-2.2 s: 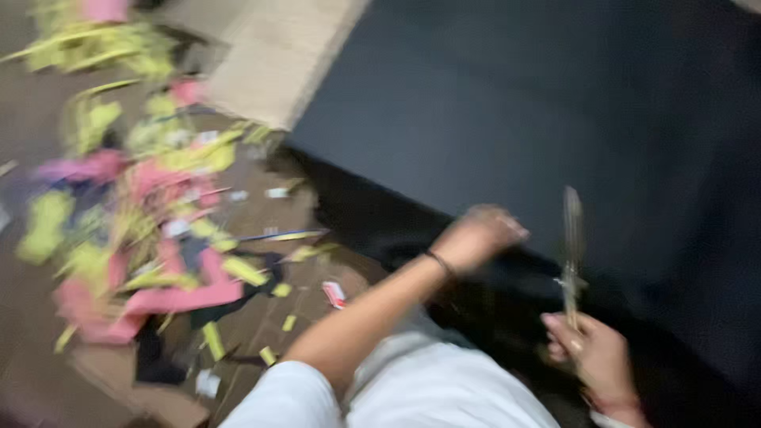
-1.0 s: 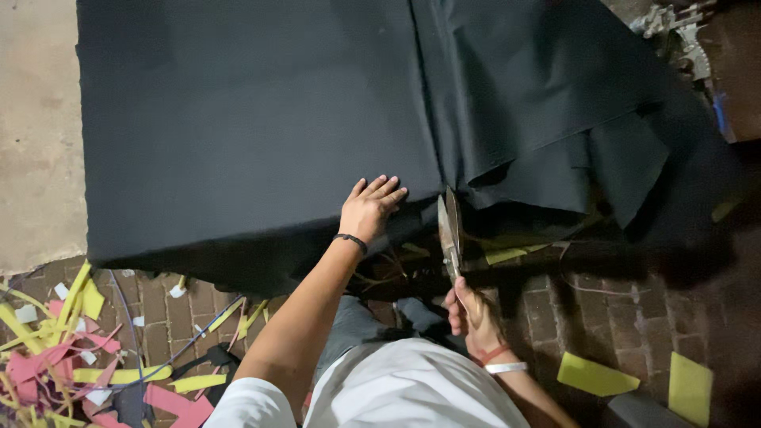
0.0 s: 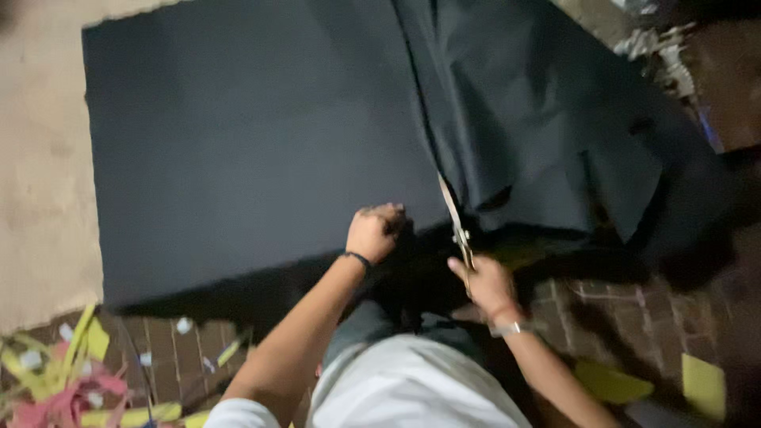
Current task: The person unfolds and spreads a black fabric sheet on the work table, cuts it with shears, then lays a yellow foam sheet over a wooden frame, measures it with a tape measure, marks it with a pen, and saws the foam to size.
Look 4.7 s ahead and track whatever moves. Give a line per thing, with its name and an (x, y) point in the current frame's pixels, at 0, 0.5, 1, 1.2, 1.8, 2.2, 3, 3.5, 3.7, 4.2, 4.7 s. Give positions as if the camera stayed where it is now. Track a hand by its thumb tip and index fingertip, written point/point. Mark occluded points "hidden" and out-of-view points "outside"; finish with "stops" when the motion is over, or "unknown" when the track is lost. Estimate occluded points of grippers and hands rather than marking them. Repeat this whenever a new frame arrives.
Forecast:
large metal shears: (460, 234) (429, 146) (415, 92) (405, 58) outside (469, 60) (506, 195) (495, 186) (499, 172) (449, 197) (319, 224)
large black fabric sheet: (547, 131) (554, 125) (545, 97) (529, 66) (517, 43) (517, 43) (511, 124) (486, 119) (488, 115) (482, 103) (467, 221)
left hand: (396, 228)/(406, 214) (488, 154)/(466, 114) (520, 129)/(526, 116) (540, 97)/(538, 74) (357, 101)/(332, 76) (367, 109)/(338, 83) (435, 217)/(435, 227) (431, 221)/(428, 225) (430, 221)/(424, 224) (432, 224)/(431, 229) (440, 223)/(440, 226)
right hand: (449, 260)/(468, 276) (433, 214)/(450, 214) (403, 111)/(421, 131) (393, 76)/(413, 98) (374, 0)/(392, 16) (461, 85)/(476, 102) (547, 211)/(560, 208) (533, 189)/(544, 186) (541, 177)/(550, 172) (479, 201)/(498, 194) (340, 229)/(361, 223)

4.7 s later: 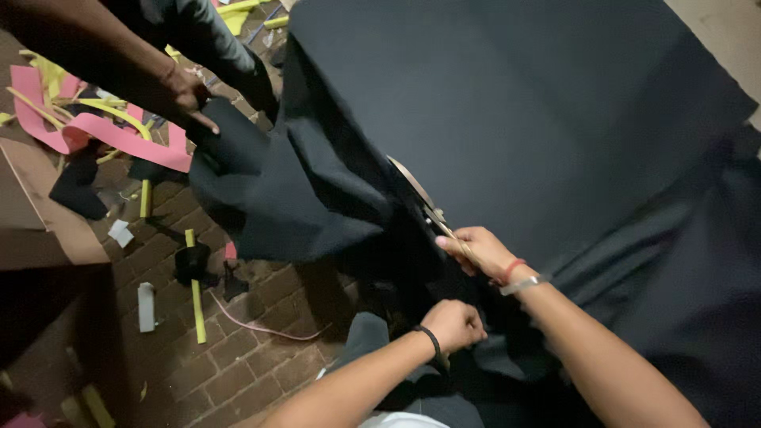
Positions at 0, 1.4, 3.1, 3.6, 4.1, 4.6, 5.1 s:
large metal shears: (433, 214) (324, 71) (539, 397) (578, 353) (589, 327) (663, 310) outside
large black fabric sheet: (487, 351) (305, 184) hidden (168, 112) (250, 184) stops
square black fabric-covered panel: (523, 101) (523, 101) (523, 101) (523, 101) (504, 90) (528, 53) (646, 127)
left hand: (482, 333)/(479, 333) (320, 193)/(318, 196) unknown
right hand: (438, 238)/(450, 254) (321, 101)/(335, 121) outside (523, 376)/(521, 381) (535, 348)/(531, 353) (612, 338)/(610, 345) (702, 360)/(709, 373)

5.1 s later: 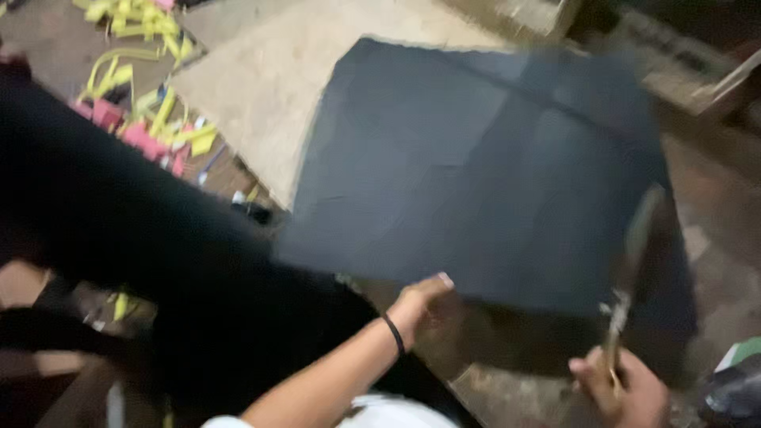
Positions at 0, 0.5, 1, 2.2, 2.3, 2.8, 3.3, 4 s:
large metal shears: (620, 311) (491, 318) (441, 382) (443, 366) (444, 365) (509, 424) outside outside
square black fabric-covered panel: (487, 178) (544, 178) (539, 204) (548, 201) (546, 200) (523, 195) stops
metal spray gun with blue hose: (708, 415) (708, 415) (708, 415) (708, 415) (708, 415) (639, 353) (617, 353) (535, 299)
left hand: (441, 287)/(441, 285) (405, 281)/(400, 281) (419, 275)/(412, 278) (432, 276)/(424, 282) (426, 276)/(420, 282) (457, 329)/(452, 315) (569, 364)/(558, 356) (475, 352)/(470, 339)
right hand: (571, 356)/(584, 368) (467, 372)/(474, 378) (440, 424)/outside (441, 401)/(440, 419) (441, 406)/(442, 422) outside outside outside

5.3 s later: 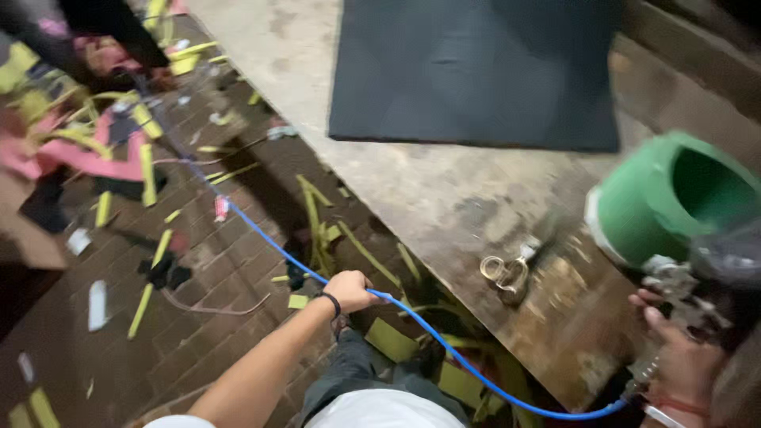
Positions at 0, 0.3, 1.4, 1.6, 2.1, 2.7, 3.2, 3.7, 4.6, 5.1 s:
large metal shears: (523, 254) (523, 254) (523, 254) (523, 254) (530, 252) (532, 315) (438, 255) (427, 222) (324, 207) (316, 175)
square black fabric-covered panel: (476, 59) (476, 59) (476, 59) (476, 59) (476, 59) (475, 72) (478, 70) (384, 62) (383, 80) (370, 58)
metal spray gun with blue hose: (696, 291) outside (596, 293) (600, 292) (608, 300) (608, 300) (608, 300) hidden hidden hidden
left hand: (382, 303)/(360, 301) (489, 366)/(482, 372) (449, 325)/(452, 315) (456, 314)/(459, 302) (399, 241)/(396, 229) (375, 113)/(354, 111) (402, 72)/(400, 86) (300, 95)/(281, 90) (310, 190)/(305, 195) (313, 208)/(305, 212)
right hand: (648, 312)/(667, 283) (700, 399)/(716, 374) (575, 320)/(576, 315) (588, 318)/(602, 313) (493, 273)/(516, 259) (511, 293)/(507, 303) (418, 262)/(412, 280) (404, 245)/(402, 260) (323, 238)/(334, 251) (317, 195)/(325, 212)

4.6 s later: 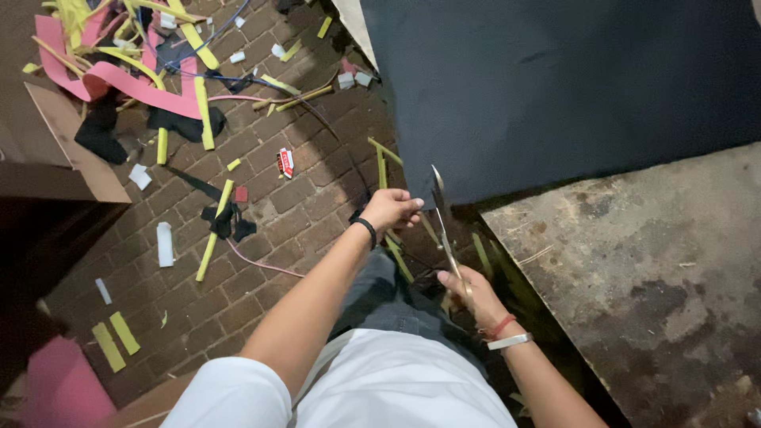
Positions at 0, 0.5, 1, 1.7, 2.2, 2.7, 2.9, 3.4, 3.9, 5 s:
large metal shears: (446, 238) (444, 200) (422, 99) (414, 84) outside (415, 65) (422, 88) (445, 149) (469, 90) (364, 113)
square black fabric-covered panel: (559, 77) (545, 39) (545, 39) (545, 39) (545, 39) (545, 39) (545, 39) (556, 64) outside outside
narrow black fabric strip: hidden (430, 200) (424, 189) (408, 149) (363, 131) hidden hidden hidden hidden (238, 97)
left hand: (422, 204)/(415, 210) (424, 227)/(413, 229) (389, 244)/(383, 238) (385, 131)/(377, 130) (323, 139)/(314, 136) outside outside outside outside (341, 84)/(337, 92)
right hand: (442, 276)/(451, 291) (441, 224)/(447, 246) (413, 115)/(423, 139) (406, 94)/(414, 120) outside/(378, 8) (391, 74)/(388, 95) (391, 99)/(382, 118) (412, 151)/(400, 169) (432, 107)/(427, 124) (356, 132)/(371, 147)

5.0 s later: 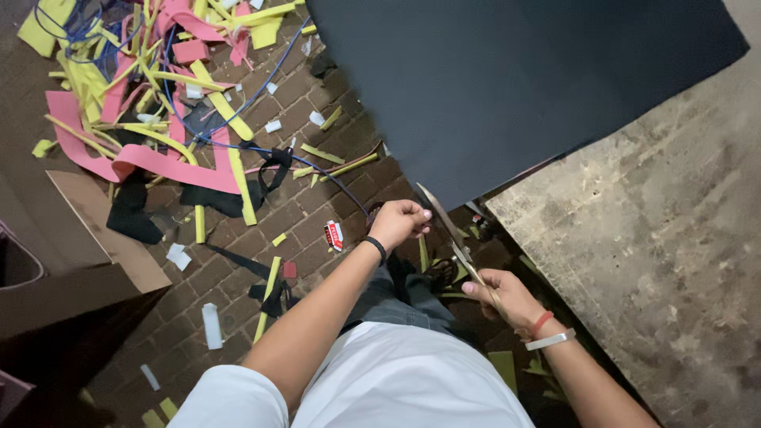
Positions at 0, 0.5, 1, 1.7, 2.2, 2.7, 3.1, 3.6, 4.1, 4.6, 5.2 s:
large metal shears: (459, 250) (434, 203) (396, 139) (391, 133) (375, 117) (326, 26) outside (480, 119) (609, 240) hidden hidden
square black fabric-covered panel: (511, 71) (514, 44) (514, 44) (514, 44) (514, 44) (514, 44) (514, 44) (501, 69) (471, 64) (459, 43) (146, 16)
narrow black fabric strip: hidden (412, 190) (395, 184) (366, 112) (355, 112) (337, 91) (278, 111) (297, 125) hidden hidden hidden
left hand: (429, 214)/(424, 221) (426, 230)/(418, 231) (406, 243)/(400, 236) (364, 106)/(365, 109) (358, 101)/(353, 115) (342, 135)/(334, 139) (259, 104)/(262, 101) (338, 63)/(336, 70) (368, 78)/(378, 91) outside/(336, 3) (25, 105)/(19, 105)
right hand: (465, 287)/(479, 298) (438, 228)/(452, 247) (397, 163)/(406, 182) (393, 159)/(405, 177) (382, 146)/(393, 160) (329, 43)/(343, 68) (302, 17)/(313, 43) (455, 131)/(447, 147) (575, 239)/(564, 250) (537, 132)/(535, 149) (240, 3)/outside

